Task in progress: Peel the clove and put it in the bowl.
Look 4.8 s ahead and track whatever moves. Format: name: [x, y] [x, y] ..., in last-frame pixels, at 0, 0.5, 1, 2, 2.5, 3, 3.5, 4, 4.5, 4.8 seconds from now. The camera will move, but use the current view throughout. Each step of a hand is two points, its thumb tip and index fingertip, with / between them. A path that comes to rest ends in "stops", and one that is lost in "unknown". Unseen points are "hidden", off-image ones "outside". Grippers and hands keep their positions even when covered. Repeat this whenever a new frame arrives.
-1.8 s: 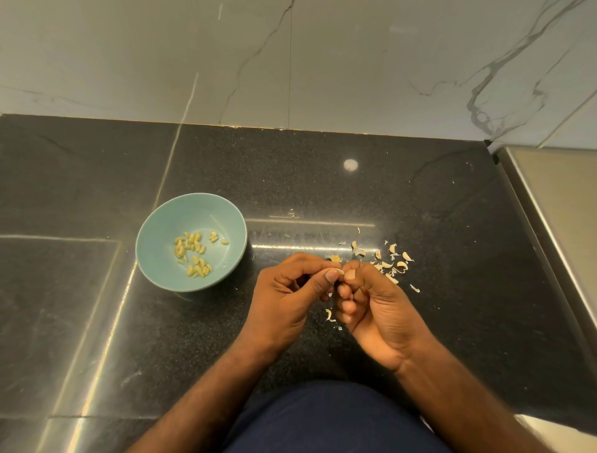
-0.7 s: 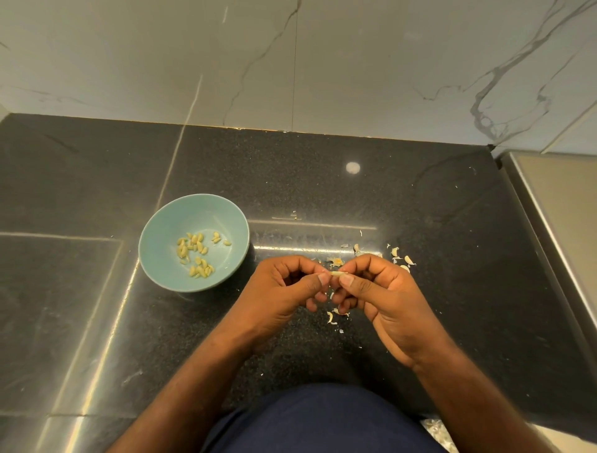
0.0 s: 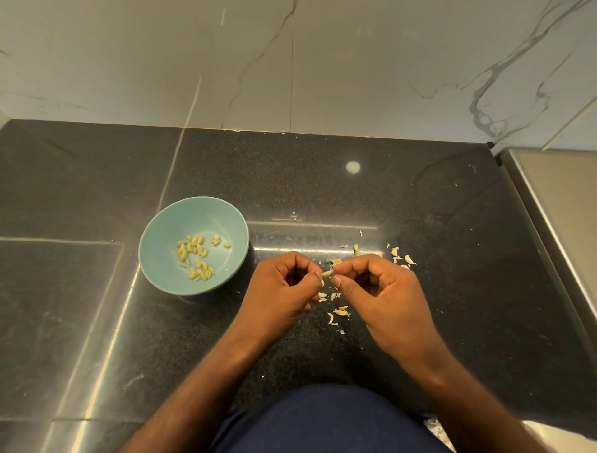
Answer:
small garlic clove: [328, 274] [331, 276] [356, 259] [334, 276] [333, 276] [339, 275] [329, 282] [330, 278] [341, 271] [337, 282]
left hand: [319, 275]/[323, 279] [325, 276]/[327, 282] [310, 266]/[314, 273] [330, 279]/[334, 280] [326, 283]/[336, 283] [332, 277]/[337, 279] [325, 284]/[329, 283] [325, 280]/[330, 284] [330, 284]/[340, 283] [334, 278]/[337, 276]
right hand: [334, 281]/[334, 271] [337, 276]/[329, 271] [362, 258]/[353, 258] [339, 280]/[333, 273] [336, 281]/[333, 272] [340, 282]/[339, 272] [333, 286]/[330, 280] [332, 282]/[330, 275] [345, 275]/[345, 269] [334, 285]/[333, 260]

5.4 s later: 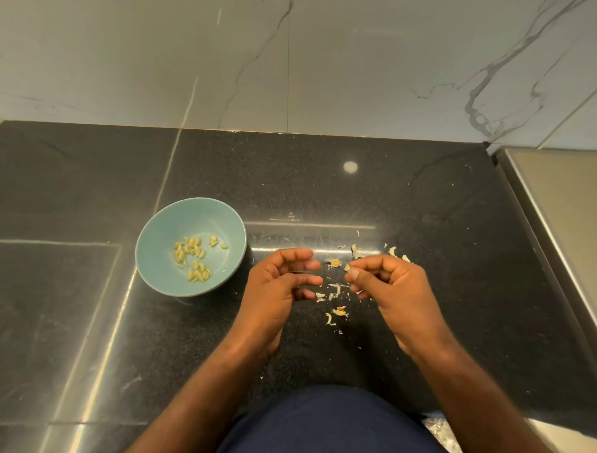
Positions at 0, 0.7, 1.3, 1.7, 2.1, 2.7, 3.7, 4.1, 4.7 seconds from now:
small garlic clove: [348, 268] [335, 300] [333, 299] [329, 293] [330, 281] [333, 280] [332, 283] hidden hidden
small garlic clove piece: hidden hidden hidden hidden hidden hidden [306, 276] [309, 280] [315, 285]
left hand: [301, 275]/[312, 256] [330, 303]/[334, 300] [333, 303]/[327, 310] [323, 288]/[327, 310] [324, 272]/[330, 290] [326, 273]/[333, 289] [297, 274]/[306, 289] [277, 286]/[289, 298] [311, 287]/[317, 292]
right hand: [351, 274]/[350, 266] [336, 300]/[330, 313] [332, 301]/[330, 324] [331, 303]/[335, 317] [333, 285]/[328, 290] [339, 282]/[328, 282] [349, 270]/[328, 264] [244, 220]/[232, 217] [320, 289]/[313, 283]

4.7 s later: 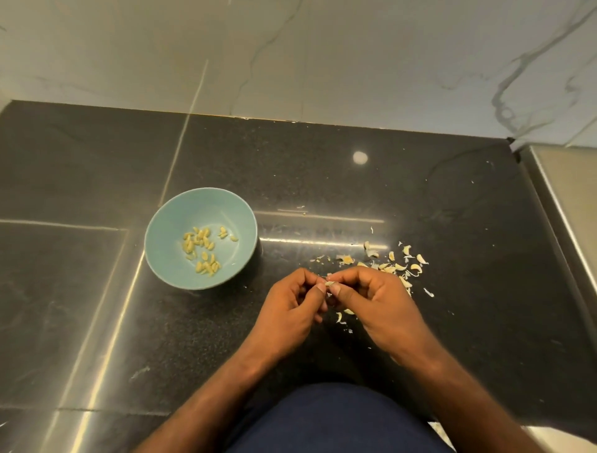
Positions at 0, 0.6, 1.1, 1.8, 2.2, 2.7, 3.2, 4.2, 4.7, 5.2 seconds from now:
small garlic clove piece: [328, 284] [329, 282] [328, 287] [333, 287] [335, 290] [330, 297] [328, 292] [348, 278] [257, 234] hidden
left hand: [324, 286]/[330, 292] [323, 282]/[328, 292] [327, 288]/[333, 292] [333, 289]/[337, 296] [334, 291]/[337, 297] [327, 294]/[330, 304] [331, 295]/[326, 303] [299, 281]/[298, 302] [304, 285]/[302, 299] [305, 287]/[303, 300]
right hand: [333, 288]/[326, 282] [341, 282]/[340, 275] [354, 279]/[348, 248] [337, 292]/[333, 292] [340, 292]/[334, 290] [336, 300]/[330, 297] [328, 288]/[324, 298] [350, 273]/[337, 259] [261, 204]/[247, 201] [262, 233]/[250, 208]

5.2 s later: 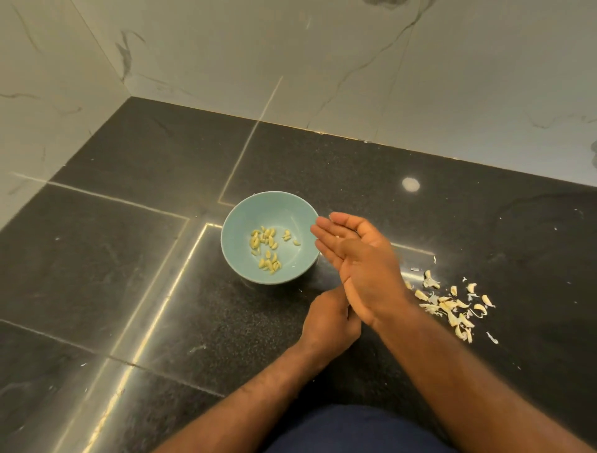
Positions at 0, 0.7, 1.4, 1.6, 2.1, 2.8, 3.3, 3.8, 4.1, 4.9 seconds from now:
papery garlic husk: hidden hidden hidden [453, 317] [460, 311] [432, 301] [413, 307] hidden hidden hidden
left hand: [359, 304]/[355, 316] [372, 295]/[376, 295] [382, 292]/[389, 282] [388, 293]/[391, 280] [403, 299]/[403, 287] [409, 290]/[417, 290] [415, 306]/[414, 298] [374, 282]/[383, 294] [362, 290]/[372, 299] [405, 303]/[414, 312]
right hand: [333, 243]/[326, 217] [441, 321]/[453, 320] [470, 314]/[465, 319] [450, 318]/[454, 317] [456, 314]/[457, 314] [429, 311]/[421, 311] [416, 312]/[416, 312] [416, 324]/[411, 294] [384, 308]/[382, 305] [417, 306]/[408, 294]

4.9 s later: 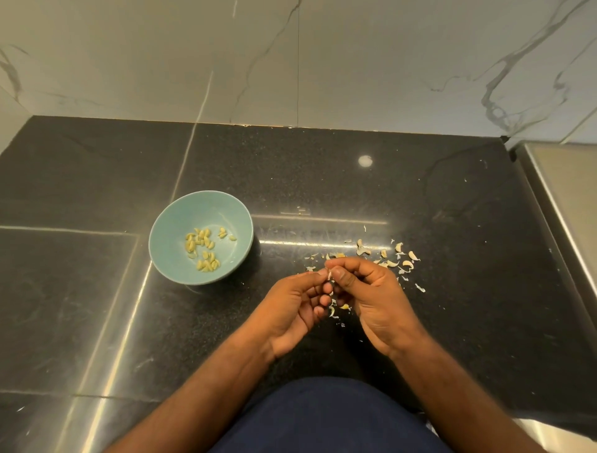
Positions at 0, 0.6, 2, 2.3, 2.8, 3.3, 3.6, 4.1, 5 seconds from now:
slender garlic clove: hidden hidden hidden [362, 282] [344, 283] [339, 281] [333, 275] [338, 272] [341, 263]
left hand: [329, 273]/[336, 279] [313, 275]/[317, 267] [315, 274]/[318, 284] [327, 286]/[333, 280] [336, 283]/[342, 285] [333, 275]/[339, 284] [327, 272]/[333, 280] [329, 270]/[335, 280] [335, 263]/[340, 261]
right hand: [335, 274]/[326, 265] [348, 277]/[351, 262] [364, 298]/[355, 301] [368, 284]/[360, 279] [348, 286]/[341, 279] [345, 281]/[337, 276] [344, 277]/[332, 269] [344, 276]/[338, 267] [348, 268]/[342, 259]

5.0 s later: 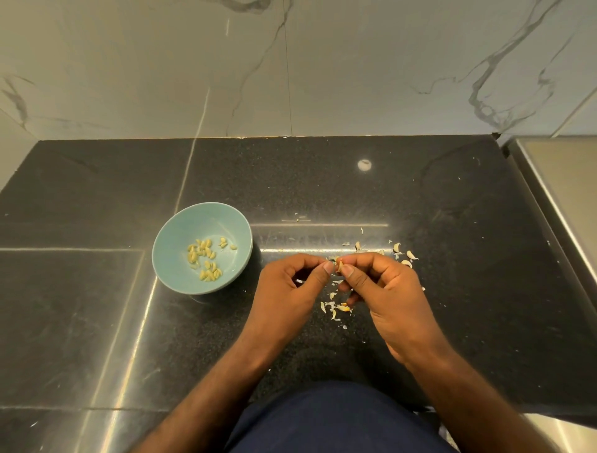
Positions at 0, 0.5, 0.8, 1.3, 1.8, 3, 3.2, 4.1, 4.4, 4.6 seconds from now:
slender garlic clove: [337, 265] [331, 269] [330, 268] [327, 273] [326, 274] [330, 273] [349, 256] [337, 274] [335, 277] [334, 279]
left hand: [330, 265]/[336, 263] [326, 270]/[333, 273] [326, 270]/[332, 272] [327, 273]/[330, 273] [321, 268]/[327, 271] [320, 273]/[324, 281] [301, 263]/[313, 279] [336, 273]/[340, 278] [334, 277]/[330, 286] [335, 280]/[326, 290]
right hand: [344, 270]/[337, 261] [337, 276]/[329, 267] [336, 275]/[329, 267] [333, 278]/[326, 270] [331, 280]/[324, 267] [336, 273]/[335, 264] [355, 260]/[350, 251] [339, 269]/[340, 278] [335, 271]/[343, 288] [335, 270]/[342, 289]

